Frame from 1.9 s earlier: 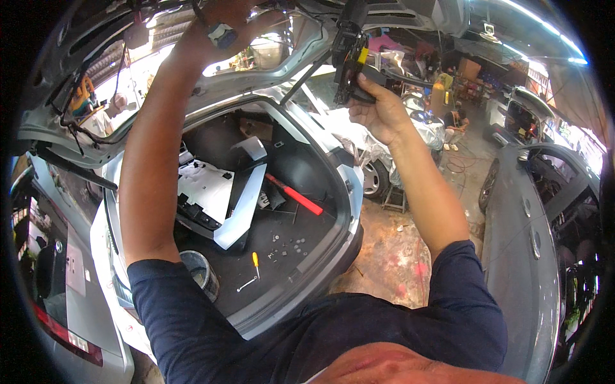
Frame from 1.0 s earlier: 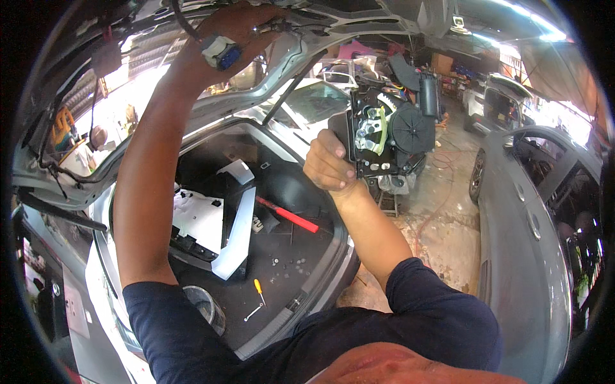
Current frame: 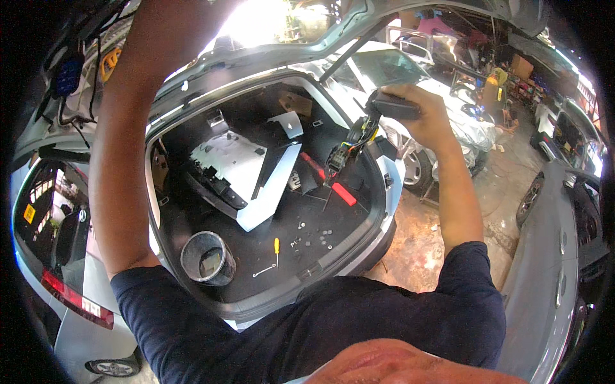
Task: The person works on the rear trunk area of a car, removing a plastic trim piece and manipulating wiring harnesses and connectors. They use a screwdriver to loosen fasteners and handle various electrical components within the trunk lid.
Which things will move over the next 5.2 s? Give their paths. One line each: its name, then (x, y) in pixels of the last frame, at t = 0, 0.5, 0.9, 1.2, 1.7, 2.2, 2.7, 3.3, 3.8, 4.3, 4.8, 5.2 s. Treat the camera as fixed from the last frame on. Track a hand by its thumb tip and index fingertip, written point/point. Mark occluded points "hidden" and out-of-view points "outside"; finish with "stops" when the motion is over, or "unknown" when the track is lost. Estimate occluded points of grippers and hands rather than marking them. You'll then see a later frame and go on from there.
black tailgate latch actuator: (363, 132) (365, 80) (376, 21) (383, 9) (403, 34) (407, 26) (382, 7) outside (394, 9) (389, 26) (386, 33) (393, 38)
blue and white wiring connector: (67, 74) (67, 74) (67, 74) (67, 74) (151, 52) outside outside outside outside outside outside (170, 46)
left hand: outside (259, 0)/outside (240, 5)/outside (248, 3)/outside (77, 63)/outside (241, 2)/outside outside outside outside outside (220, 5)/outside (200, 22)/outside
right hand: (392, 114)/(385, 89) (414, 75)/(418, 48) (439, 28)/(452, 3) (450, 18)/outside (468, 44)/(481, 15) (487, 47)/(498, 13) (474, 29)/outside unknown

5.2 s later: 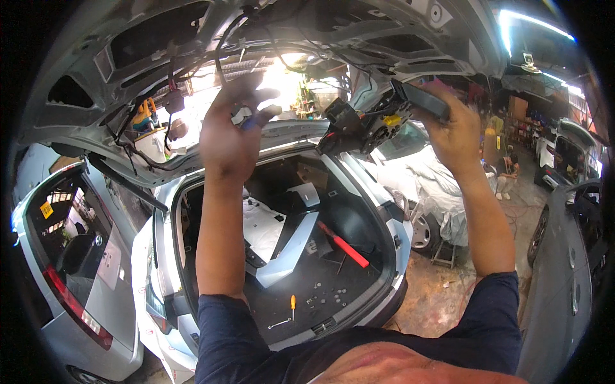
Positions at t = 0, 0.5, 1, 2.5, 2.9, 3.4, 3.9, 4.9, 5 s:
black tailgate latch actuator: (380, 119) (391, 109) (406, 115) (396, 120) (380, 120) (393, 152) (387, 160) stops
small black wiring connector: hidden (319, 74) (310, 82) hidden hidden hidden hidden hidden hidden
gray boxy wiring connector: (174, 102) (174, 102) (174, 102) (174, 102) (174, 102) (174, 102) (176, 93) (142, 90) (149, 85)
left hand: (267, 107)/(259, 78) (312, 74)/(321, 63) (304, 75)/(313, 66) (265, 121)/(252, 88) (215, 108)/(242, 89) (212, 138)/(218, 112) (174, 98)/(181, 73) (131, 91)/(140, 71) (134, 82)/(148, 58)
right hand: (415, 110)/(423, 91) (427, 104)/(437, 86) (438, 108)/(447, 89) (430, 112)/(439, 92) (415, 113)/(422, 91) (432, 140)/(437, 116) stops

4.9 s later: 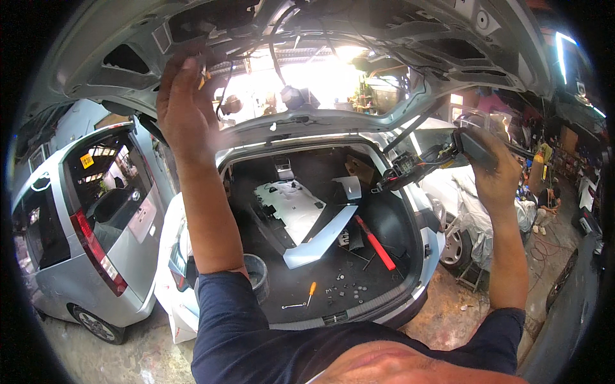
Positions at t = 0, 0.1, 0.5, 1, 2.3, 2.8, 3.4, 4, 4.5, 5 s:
black tailgate latch actuator: (430, 159) (430, 160) (435, 165) (436, 147) (395, 108) (397, 117) (410, 120) (421, 133) (410, 134) (413, 129)
blue and white wiring connector: (291, 97) (291, 97) (291, 97) (342, 90) (343, 99) (339, 98) (337, 98) (337, 100) (326, 109) (331, 109)
gray boxy wiring connector: (200, 63) (206, 60) (218, 67) (232, 76) stops
left hand: (189, 63)/(199, 46) (192, 56)/(207, 36) (238, 86)/(233, 64) (330, 80)/(339, 72) (325, 96)/(341, 76) (325, 94)/(336, 79) (322, 86)/(339, 79) (323, 90)/(334, 79) (308, 98)/(326, 82) (315, 99)/(329, 81)
right hand: (470, 152)/(478, 129) (471, 153)/(478, 130) (474, 159)/(481, 134) (471, 143)/(484, 126) (434, 101)/(447, 79) (440, 111)/(450, 87) (458, 119)/(467, 95) (458, 131)/(472, 107) (450, 132)/(459, 110) (453, 128)/(460, 105)

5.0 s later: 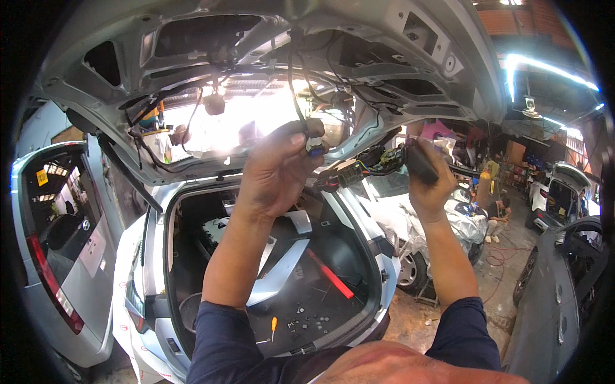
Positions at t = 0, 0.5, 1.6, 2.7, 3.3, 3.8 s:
black tailgate latch actuator: (377, 163) (377, 160) (387, 169) (383, 146) (383, 147) (385, 155)
blue and white wiring connector: (314, 147) (318, 145) (334, 135) (322, 129) (326, 124) (334, 128)
left hand: (295, 136)/(307, 118) (300, 135)/(314, 120) (319, 125)/(322, 113) (322, 138)/(308, 117) (319, 128)/(309, 112) (327, 129)/(315, 116)
right hand: (414, 161)/(422, 140) (416, 157)/(426, 136) (426, 164)/(435, 145) (432, 151)/(439, 124) (433, 151)/(439, 124) (429, 151)/(439, 130)

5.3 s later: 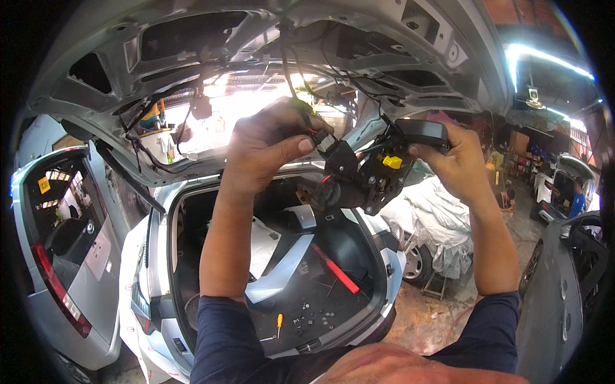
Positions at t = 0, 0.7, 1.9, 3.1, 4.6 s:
black tailgate latch actuator: (377, 168) (370, 168) (327, 159) (315, 169) (352, 204)
blue and white wiring connector: (324, 142) (322, 140) (291, 121) (318, 132) (341, 123)
left hand: (313, 147)/(313, 121) (312, 147)/(309, 126) (304, 148)/(281, 106) (286, 198)/(230, 139) (334, 188)/(294, 105)
right hand: (414, 151)/(417, 130) (402, 146)/(402, 128) (359, 150)/(364, 137) (320, 133)/(313, 120) (341, 120)/(325, 116)

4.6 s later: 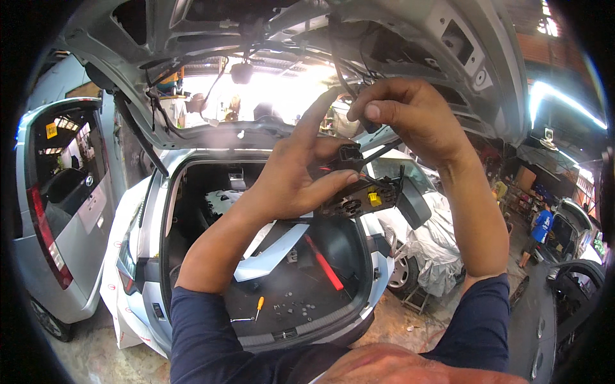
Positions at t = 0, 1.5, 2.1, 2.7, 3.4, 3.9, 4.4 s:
black tailgate latch actuator: (365, 194) (335, 205) (335, 201) (345, 187) (330, 233) (264, 313) (238, 343)
blue and white wiring connector: (368, 117) (313, 95) (310, 102) (324, 111) (364, 127) (317, 114) (317, 114)
gray boxy wiring connector: (241, 72) (241, 72) (241, 72) (241, 72) (241, 72) (241, 72) (227, 72)
left hand: (350, 176)/(330, 92) (311, 177)/(281, 81) (313, 179)/(281, 80) (327, 157)/(296, 71) (314, 218)/(295, 161) (251, 289)/(256, 276) (228, 315)/(231, 312)
right hand: (372, 114)/(356, 108) (328, 67)/(314, 71) (328, 85)/(318, 83) (339, 111)/(331, 84) (382, 126)/(378, 99) (291, 155)/(287, 133) (233, 73)/(215, 68)

